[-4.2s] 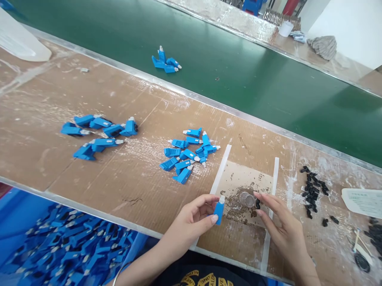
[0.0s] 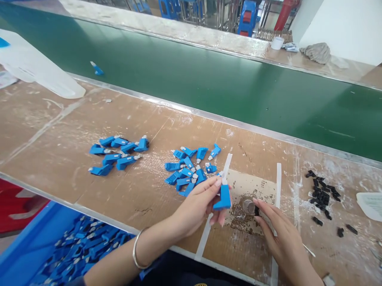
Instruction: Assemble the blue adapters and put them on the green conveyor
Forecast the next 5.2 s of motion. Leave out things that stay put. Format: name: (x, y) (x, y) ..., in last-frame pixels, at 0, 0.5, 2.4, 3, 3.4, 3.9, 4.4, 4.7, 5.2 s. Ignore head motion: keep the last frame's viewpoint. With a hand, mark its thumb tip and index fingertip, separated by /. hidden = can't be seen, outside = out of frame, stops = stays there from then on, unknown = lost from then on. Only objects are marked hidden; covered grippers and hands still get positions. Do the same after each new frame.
blue adapter: (223, 197) (233, 218) (127, 162) (140, 144) stops
small black insert: (257, 211) (262, 217) hidden hidden hidden hidden hidden hidden hidden
blue adapter: hidden (215, 181) (215, 181) (215, 181) (215, 180) (226, 195) (230, 221) (246, 226) (249, 233)
small black insert: hidden hidden hidden (298, 220) (272, 213) (257, 210) (259, 213) (267, 231) (256, 235)
left hand: (225, 180)/(227, 192) (237, 213)/(245, 212) (126, 163)/(132, 156) (172, 168)/(173, 161) (215, 191)/(212, 181) (220, 197)/(226, 193) (236, 215)/(239, 214) (249, 225)/(251, 218) (251, 228)/(253, 223)
right hand: (260, 219)/(254, 202) (265, 226)/(263, 209) unknown

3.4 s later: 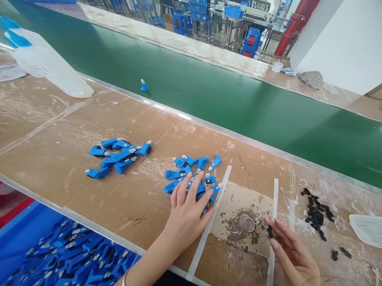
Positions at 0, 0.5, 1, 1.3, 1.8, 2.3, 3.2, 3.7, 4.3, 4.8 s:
blue adapter: (214, 191) (224, 208) (227, 237) (244, 244) (247, 252) (242, 249) (131, 162) (146, 160) stops
small black insert: (270, 231) (254, 227) (256, 230) (264, 251) (254, 254) hidden hidden hidden hidden hidden
blue adapter: (201, 203) (201, 203) (201, 203) (201, 203) (201, 203) (201, 203) (201, 203) (202, 202) (206, 212) (212, 226)
left hand: (214, 204)/(212, 193) (219, 211)/(225, 206) (235, 231)/(236, 230) (248, 243)/(249, 235) (250, 246)/(251, 240) (247, 245)/(248, 245) (144, 159)/(129, 149) (205, 206)/(202, 199) (187, 226)/(213, 217) (201, 223)/(215, 224)
right hand: (273, 242)/(275, 224) (258, 236)/(256, 215) (259, 242)/(256, 220) (269, 262)/(270, 250) (256, 265)/(256, 260) (251, 269)/(247, 250) (323, 236)/(320, 230) unknown

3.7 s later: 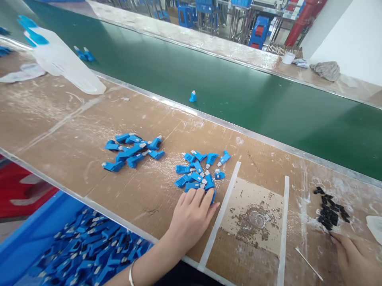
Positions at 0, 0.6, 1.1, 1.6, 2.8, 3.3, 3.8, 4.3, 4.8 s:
blue adapter: (212, 196) (216, 207) (224, 220) (242, 231) (263, 249) (237, 232) (188, 197) (148, 168) (148, 168)
small black insert: hidden (335, 243) (335, 244) (269, 225) hidden hidden hidden hidden hidden
blue adapter: (193, 97) (193, 97) (193, 97) (193, 97) (193, 97) (193, 97) (193, 97) (213, 134) (259, 218)
small black insert: hidden hidden hidden hidden hidden hidden (346, 250) (333, 252) (266, 224)
left hand: (215, 201)/(212, 194) (198, 219)/(222, 212) (212, 217)/(226, 218) (246, 236)/(242, 233) (268, 252)/(272, 255) (230, 229)/(232, 219) unknown

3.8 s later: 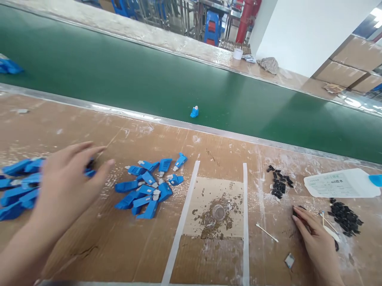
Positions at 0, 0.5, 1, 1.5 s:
blue adapter: (129, 222) (59, 204) stops
blue adapter: (195, 112) (192, 145) (187, 223) (189, 255)
small black insert: (295, 211) (283, 219) (226, 216) (229, 219)
right hand: (295, 218)/(293, 210) (281, 228)/(281, 218) (229, 224)/(222, 209) (231, 227)/(229, 209)

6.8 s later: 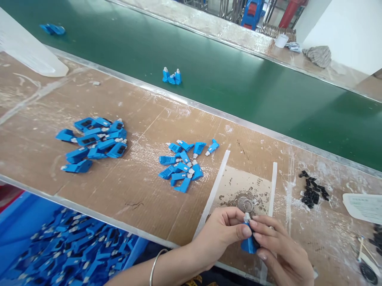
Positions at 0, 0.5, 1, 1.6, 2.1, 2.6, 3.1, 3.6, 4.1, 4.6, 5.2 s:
blue adapter: (249, 237) (238, 235) (110, 131) (110, 106) stops
bunch of blue adapters: (172, 77) (172, 77) (172, 77) (198, 78) (212, 97) (219, 137) hidden hidden hidden hidden hidden
blue adapter: hidden hidden hidden hidden hidden hidden (210, 206) (237, 238) (247, 241) (251, 240) (180, 161)
small black insert: hidden hidden hidden hidden (285, 208) (254, 209) (252, 208) (261, 226) (257, 238) hidden hidden
left hand: (257, 233)/(247, 231) (248, 225)/(241, 226) (115, 130)/(113, 123) (200, 89)/(195, 78) (211, 102)/(211, 102) (220, 143)/(222, 141) (201, 205)/(208, 209) (229, 229)/(248, 226) (239, 226)/(256, 220) (241, 224)/(255, 219) (171, 161)/(179, 156)
right hand: (260, 249)/(253, 239) (254, 256)/(250, 234) (305, 174)/(299, 173) (297, 177)/(295, 175) (290, 216)/(286, 204) (258, 220)/(253, 203) (255, 218)/(249, 199) (263, 234)/(265, 215) (261, 247)/(259, 240) (261, 254)/(250, 235) (309, 184)/(305, 174)

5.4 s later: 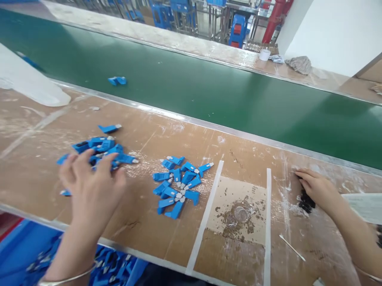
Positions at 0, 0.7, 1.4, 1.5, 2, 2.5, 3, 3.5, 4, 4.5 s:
blue adapter: (205, 168) (221, 180) (230, 237) (230, 233) (229, 229) (239, 234) (246, 239) (243, 238) (225, 225) (130, 149)
small black insert: hidden hidden (265, 218) (250, 218) (244, 217) (258, 235) (253, 242) hidden hidden hidden
left hand: (128, 164)/(117, 155) (209, 179)/(217, 179) (219, 222)/(240, 219) (219, 221)/(238, 215) (219, 220)/(234, 214) (231, 224)/(244, 211) (237, 228)/(250, 214) (233, 228)/(247, 218) (204, 212)/(220, 210) (150, 145)/(150, 132)

